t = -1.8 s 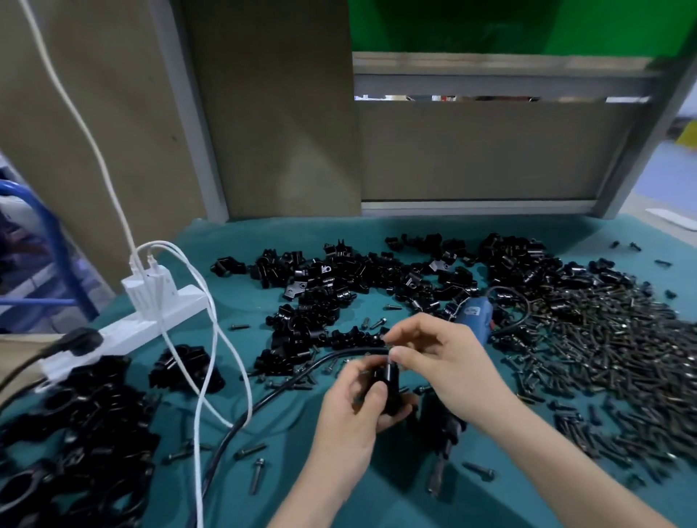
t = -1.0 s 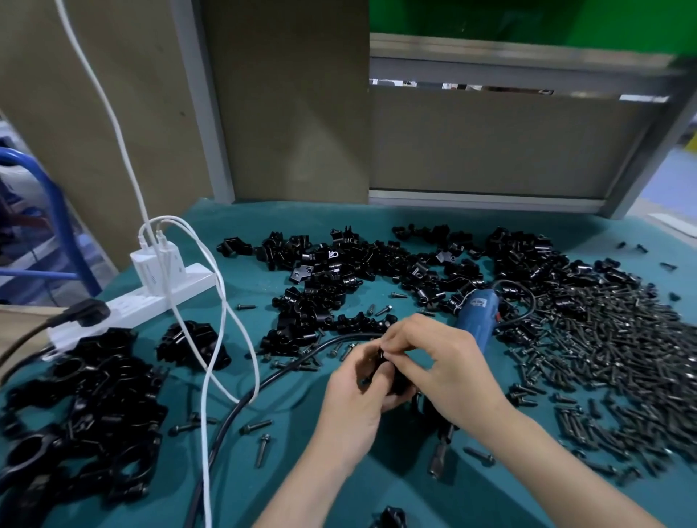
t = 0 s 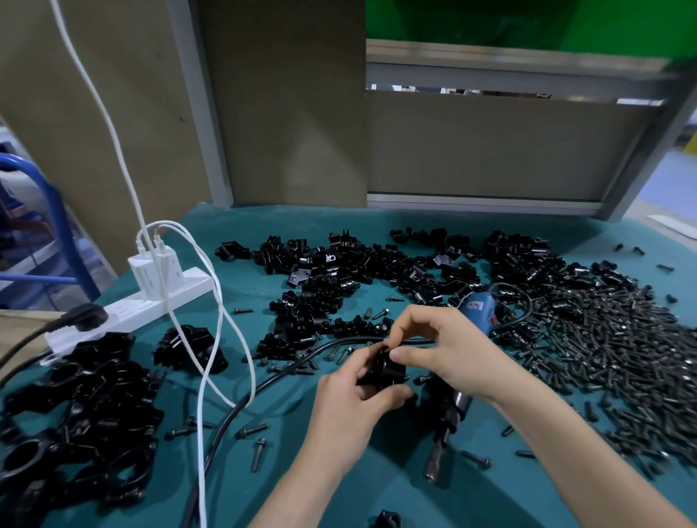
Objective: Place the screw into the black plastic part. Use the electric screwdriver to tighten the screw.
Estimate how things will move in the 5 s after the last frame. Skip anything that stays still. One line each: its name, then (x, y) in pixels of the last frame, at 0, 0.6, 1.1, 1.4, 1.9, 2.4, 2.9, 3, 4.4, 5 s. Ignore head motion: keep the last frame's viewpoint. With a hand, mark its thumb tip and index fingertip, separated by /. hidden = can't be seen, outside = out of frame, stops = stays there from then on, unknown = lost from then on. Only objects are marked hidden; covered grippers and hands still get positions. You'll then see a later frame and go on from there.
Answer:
blue electric screwdriver: (463, 365) (463, 365) (463, 365) (463, 365) (463, 365) (464, 360) (480, 320) (493, 307) (551, 262) (550, 255)
black plastic clamp assembly: (386, 369) (391, 360) (390, 363) (393, 367) (396, 383) (391, 370) (385, 369) (382, 366) (372, 386) (374, 395)
dark metal screw: (387, 352) (392, 335) (388, 336) (388, 340) (387, 346) (386, 351) (376, 351) (370, 348) (387, 371) (391, 383)
left hand: (414, 390)/(402, 341) (412, 390)/(391, 334) (413, 383)/(391, 331) (400, 367)/(393, 336) (391, 372)/(398, 350) (391, 368)/(393, 339) (384, 367)/(392, 342) (379, 366)/(388, 340) (391, 401)/(395, 376) (392, 409)/(397, 384)
right hand: (389, 353)/(390, 347) (401, 345)/(402, 337) (392, 351)/(394, 343) (386, 353)/(395, 346) (376, 353)/(386, 351) (447, 335)/(481, 353) (484, 269)/(481, 277) (511, 254)/(495, 263) (569, 204)/(561, 204) (550, 209)/(528, 205)

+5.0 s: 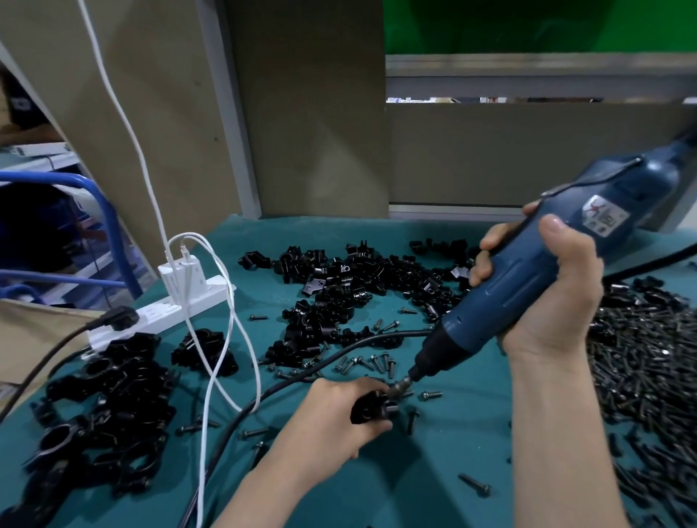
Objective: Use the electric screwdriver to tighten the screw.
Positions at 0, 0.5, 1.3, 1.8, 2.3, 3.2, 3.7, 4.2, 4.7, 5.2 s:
blue electric screwdriver: (523, 272) (527, 277) (522, 303) (520, 314) (515, 314) (528, 322) (535, 329) (512, 331) (507, 364) (499, 332)
black plastic clamp assembly: (372, 407) (371, 404) (368, 413) (364, 413) (362, 412) (357, 413) (336, 393) (331, 381) (341, 380) (347, 378)
left hand: (389, 423)/(395, 398) (392, 421)/(394, 394) (388, 378)/(387, 405) (377, 370)/(378, 407) (378, 371)/(376, 408) (380, 368)/(387, 401) (345, 349)/(351, 371) (342, 348)/(352, 355) (340, 350)/(359, 349) (381, 379)/(366, 374)

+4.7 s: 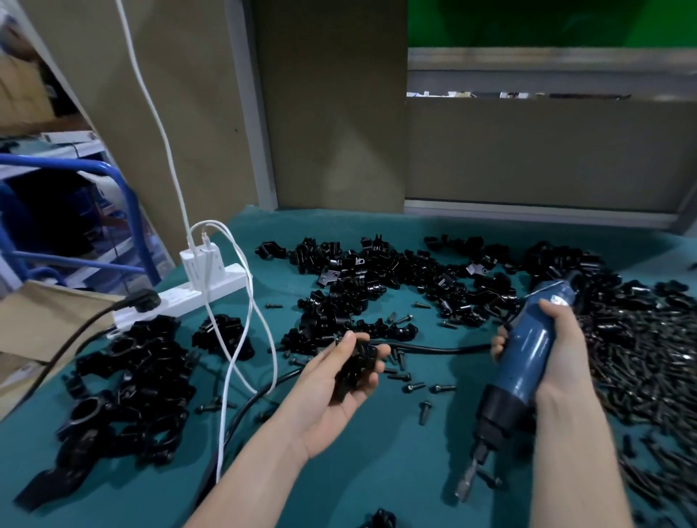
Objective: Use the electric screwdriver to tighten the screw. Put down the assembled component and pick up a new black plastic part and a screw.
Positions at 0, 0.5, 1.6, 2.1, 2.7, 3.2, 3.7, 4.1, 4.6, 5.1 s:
blue electric screwdriver: (523, 359) (515, 326) hidden hidden (547, 337) (500, 373) (481, 379) (463, 381) stops
black plastic clamp assembly: (355, 368) (362, 366) (371, 381) (373, 386) (363, 371) (360, 371) (363, 372) (361, 377) (358, 379) (355, 378)
dark metal screw: hidden hidden hidden hidden hidden hidden hidden hidden (588, 352) (597, 365)
left hand: (355, 338)/(373, 339) (395, 369)/(380, 363) (399, 389)/(376, 385) (402, 395)/(376, 392) (384, 357)/(382, 357) (360, 340)/(376, 340) (378, 364)/(381, 350) (365, 342)/(383, 340) (365, 342)/(382, 347) (364, 341)/(378, 350)
right hand: (532, 297)/(518, 314) (549, 266)/(523, 270) unknown

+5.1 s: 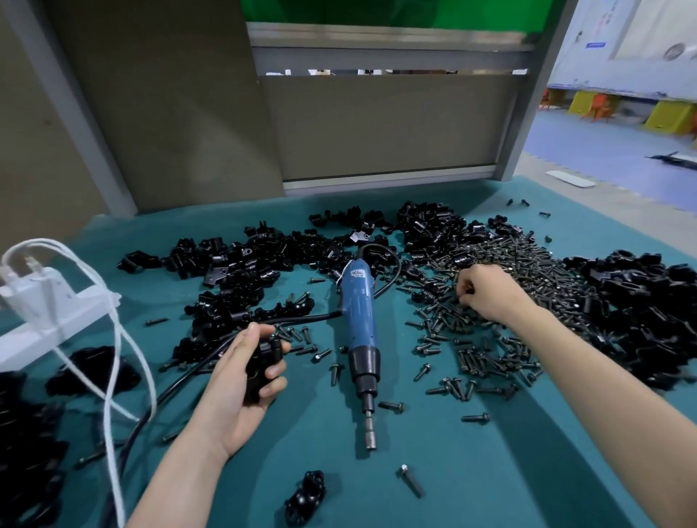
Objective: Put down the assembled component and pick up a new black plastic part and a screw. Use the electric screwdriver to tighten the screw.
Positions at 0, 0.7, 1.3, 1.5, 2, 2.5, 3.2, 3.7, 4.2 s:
blue electric screwdriver: (360, 327) (360, 327) (360, 327) (360, 327) (360, 327) (364, 295) (392, 281) (384, 284) (383, 279)
black plastic clamp assembly: (261, 366) (282, 365) (281, 363) (284, 364) (280, 358) (275, 356) (272, 385) (276, 389) (276, 390)
dark metal screw: (458, 292) (284, 337) (282, 337) (287, 340) (288, 341) (283, 337) (290, 371) (295, 377) (295, 382)
left hand: (261, 327)/(279, 332) (275, 329)/(286, 344) (273, 328)/(291, 344) (277, 329)/(292, 348) (273, 329)/(286, 346) (266, 327)/(280, 341) (284, 352)/(286, 372) (290, 353)/(285, 376) (289, 354)/(290, 374)
right hand: (465, 297)/(462, 297) (295, 329)/(285, 329) (291, 341)/(289, 336) (300, 343)/(291, 343) (344, 286)/(383, 283) (351, 246)/(341, 261) (427, 228)/(398, 242) (421, 226)/(391, 245) (425, 224)/(390, 238)

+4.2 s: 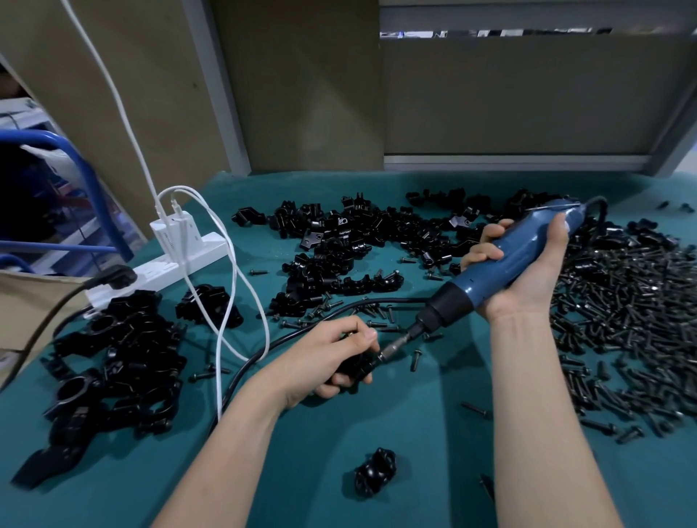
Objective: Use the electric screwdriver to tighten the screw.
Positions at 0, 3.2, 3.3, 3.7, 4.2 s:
blue electric screwdriver: (492, 272) hidden (528, 251) (527, 215) (482, 243)
black plastic clamp assembly: (358, 361) (352, 311) (361, 319) (346, 316) (360, 340)
left hand: (376, 329)/(374, 349) (371, 314)/(361, 280) (385, 329)/(369, 286) (330, 279)/(359, 289) (388, 346)/(380, 345)

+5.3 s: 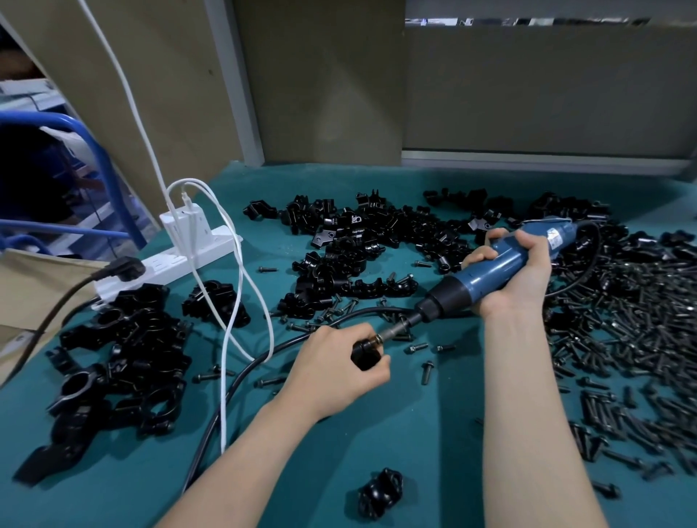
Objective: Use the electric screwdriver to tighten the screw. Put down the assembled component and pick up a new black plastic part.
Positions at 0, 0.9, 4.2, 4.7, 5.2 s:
blue electric screwdriver: (487, 274) (480, 278) hidden hidden (450, 306)
black plastic clamp assembly: (366, 353) (370, 352) (560, 177) hidden hidden
left hand: (390, 358)/(374, 364) (386, 352)/(370, 354) (570, 171)/(586, 179) (567, 231)/(558, 221) (520, 168)/(537, 167)
right hand: (505, 229)/(501, 235) (489, 234)/(488, 243) unknown

